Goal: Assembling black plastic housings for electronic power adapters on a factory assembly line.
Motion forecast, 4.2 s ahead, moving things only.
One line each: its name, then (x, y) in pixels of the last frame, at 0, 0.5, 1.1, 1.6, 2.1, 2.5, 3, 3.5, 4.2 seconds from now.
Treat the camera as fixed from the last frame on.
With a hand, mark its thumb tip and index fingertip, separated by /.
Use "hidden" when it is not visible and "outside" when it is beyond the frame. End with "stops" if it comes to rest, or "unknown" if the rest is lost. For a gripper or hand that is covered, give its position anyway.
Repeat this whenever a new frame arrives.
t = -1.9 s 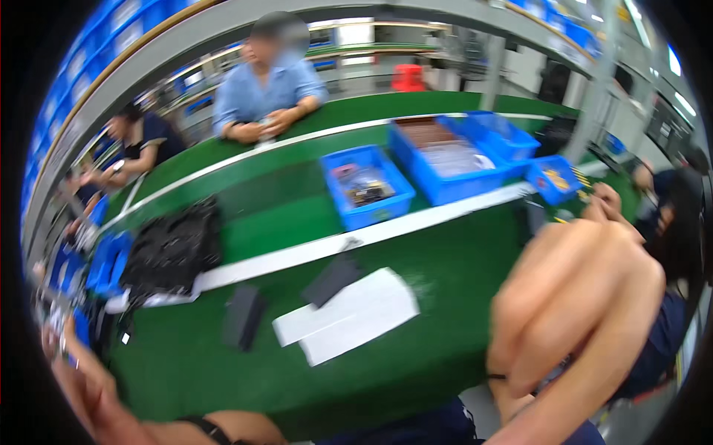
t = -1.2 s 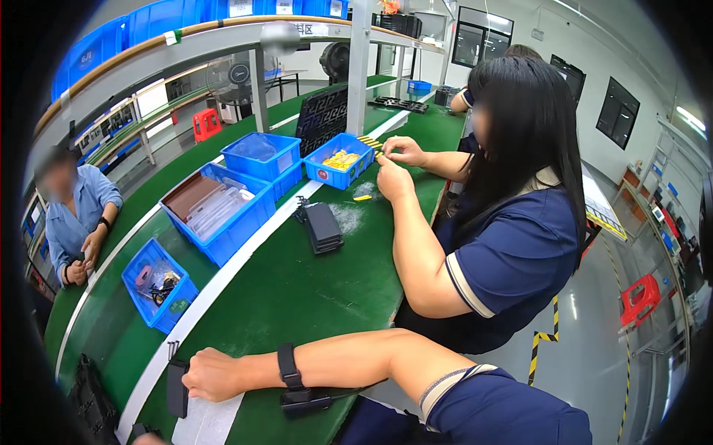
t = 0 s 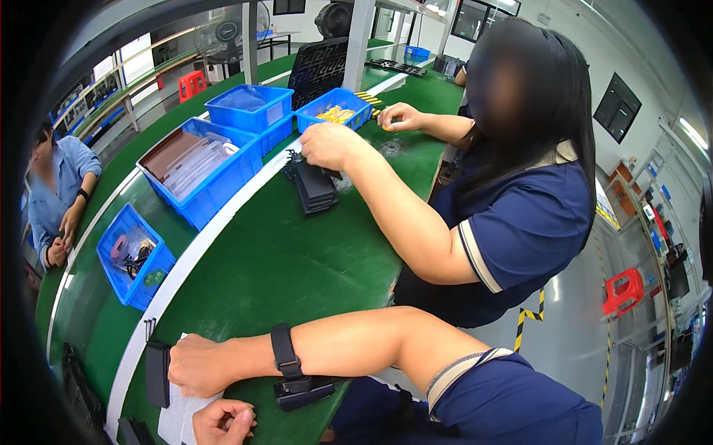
left hand: (249, 413)/(251, 410) (249, 413)/(251, 410) (250, 412)/(251, 409) (251, 409)/(253, 409) (249, 396)/(251, 392) (170, 380)/(158, 370) (173, 397)/(162, 374) (178, 394)/(169, 370) (180, 396)/(178, 375)
right hand: (194, 392)/(195, 384) (193, 390)/(193, 383) (194, 388)/(193, 382) (196, 391)/(197, 384) (199, 382)/(201, 372) (198, 381)/(201, 371) (192, 384)/(194, 377) (201, 378)/(202, 370) (200, 379)/(200, 371)

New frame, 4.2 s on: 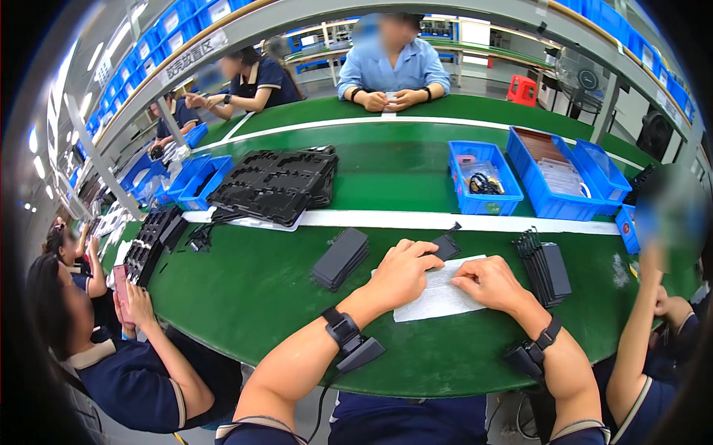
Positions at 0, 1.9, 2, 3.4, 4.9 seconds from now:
black plastic housing with thin strip: (437, 250) (437, 250) (437, 250) (431, 253) (456, 250)
left hand: (418, 273)/(438, 264) (433, 275)/(434, 265) (439, 283)/(440, 273) (424, 275)/(423, 246) (446, 244)/(442, 243)
right hand: (455, 283)/(458, 280) (441, 271)/(449, 222) (439, 276)/(449, 221) (444, 290)/(443, 275) (471, 255)/(470, 272)

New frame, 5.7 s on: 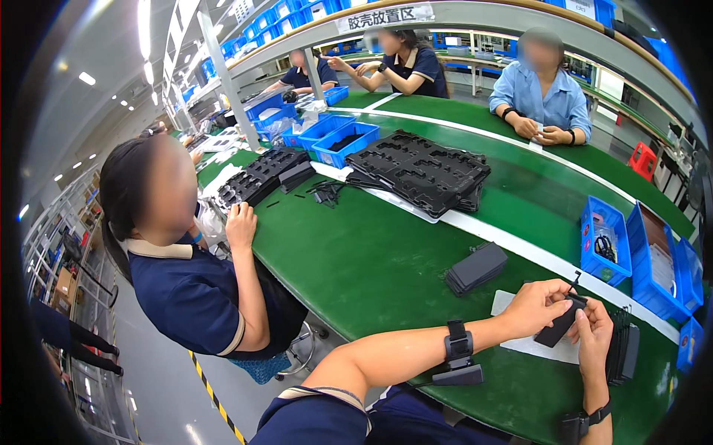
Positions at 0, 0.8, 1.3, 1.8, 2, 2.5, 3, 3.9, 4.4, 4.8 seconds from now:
black plastic housing with thin strip: (559, 320) (564, 325) (563, 325) (563, 324) (564, 326) (565, 328) (567, 330) (568, 333) (561, 333) (562, 342)
left hand: (569, 303)/(571, 295) (573, 306)/(578, 302) (568, 305)/(574, 300) (570, 305)/(570, 303) (568, 307)/(568, 305) (571, 316)/(569, 308) (577, 311)/(573, 309) (581, 319)/(570, 318) (570, 323)/(573, 306) (565, 325)/(562, 332)
right hand: (576, 312)/(575, 315) (591, 319)/(588, 306) (587, 314)/(582, 313) (585, 315)/(583, 311) (583, 315)/(581, 314) (578, 314)/(576, 310) (594, 307)/(590, 312) (594, 307)/(591, 309) (576, 322)/(574, 314) (580, 323)/(574, 324)

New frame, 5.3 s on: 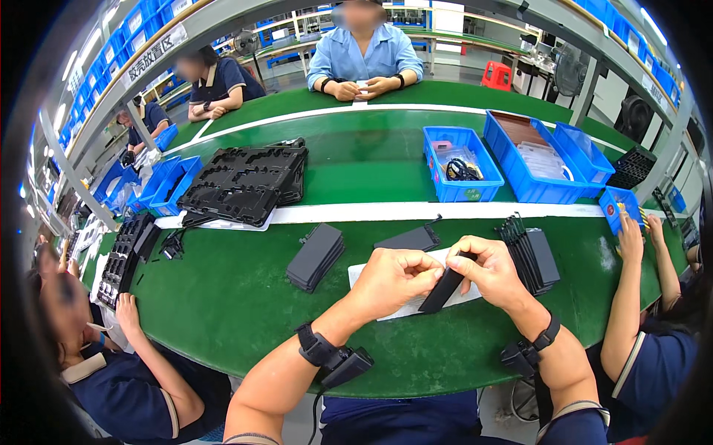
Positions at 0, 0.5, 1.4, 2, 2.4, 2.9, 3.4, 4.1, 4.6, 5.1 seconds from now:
black plastic housing with thin strip: (443, 287) (432, 268) (315, 252) stops
black plastic housing with thin strip: (407, 240) (407, 240) (407, 240) (407, 240) (408, 246) (435, 258) (429, 271) stops
left hand: (438, 273)/(441, 273) (425, 266)/(423, 241) (392, 257)/(390, 228) (398, 264)/(395, 232) (399, 265)/(400, 230) (426, 272)/(425, 261) (427, 257)/(429, 246) (420, 254)/(427, 246) (423, 254)/(429, 247) (427, 255)/(430, 249)
right hand: (450, 259)/(446, 262) (452, 246)/(444, 241) (443, 252)/(438, 248) (436, 259)/(435, 258) (437, 262)/(436, 260) (442, 252)/(444, 257) (445, 255)/(442, 247) (451, 254)/(449, 248) stops

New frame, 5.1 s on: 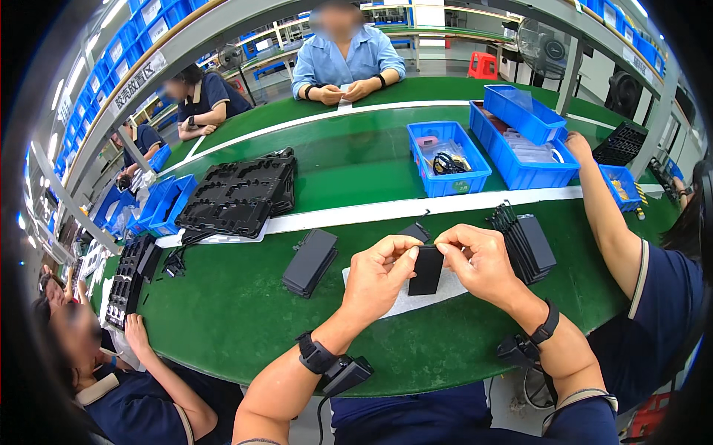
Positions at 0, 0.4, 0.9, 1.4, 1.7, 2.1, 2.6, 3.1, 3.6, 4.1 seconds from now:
black plastic housing with thin strip: (426, 270) (427, 272) (431, 273) (431, 274) (431, 274) (434, 273) (436, 276) (426, 286) (418, 278) (295, 253)
left hand: (417, 251)/(420, 245) (424, 262)/(420, 244) (424, 258)/(420, 253) (426, 262)/(429, 247) (423, 261)/(427, 247) (425, 265)/(431, 246) (423, 264)/(428, 258) (427, 270)/(429, 269) (428, 270)/(422, 240) (304, 237)/(296, 216)
right hand: (441, 246)/(440, 245) (439, 250)/(440, 248) (435, 252)/(434, 254) (435, 253)/(435, 255) (435, 251)/(438, 255) (437, 251)/(440, 255) (436, 259)/(434, 256) (438, 254)/(435, 256) (442, 239)/(437, 239) (444, 235)/(437, 234)

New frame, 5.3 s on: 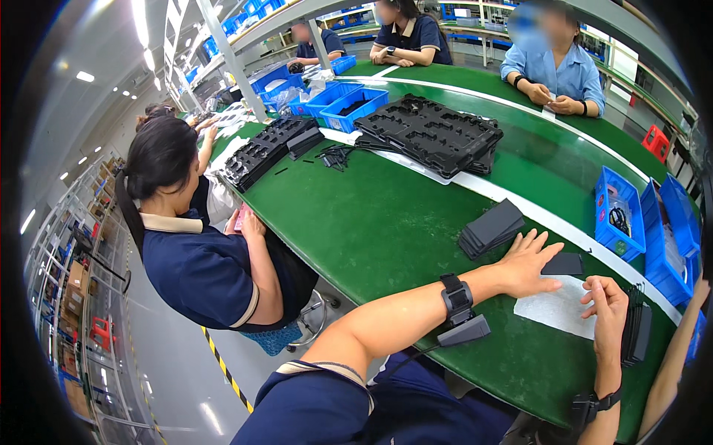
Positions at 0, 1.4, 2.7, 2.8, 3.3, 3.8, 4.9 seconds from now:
black plastic housing with thin strip: (560, 264) (551, 261) (540, 251) (542, 246) (545, 245) (546, 265) (547, 287)
left hand: (555, 286)/(556, 242) (539, 274)/(537, 246) (529, 276)/(530, 268) (525, 274)/(529, 266) (528, 247)/(536, 238) (548, 243)/(547, 245) (551, 257)/(552, 254)
right hand: (595, 282)/(586, 284) (577, 287)/(575, 286) (542, 272)/(539, 274) (542, 271)/(540, 272) (552, 260)/(550, 263) (561, 253)/(564, 247) (561, 282)/(566, 270)

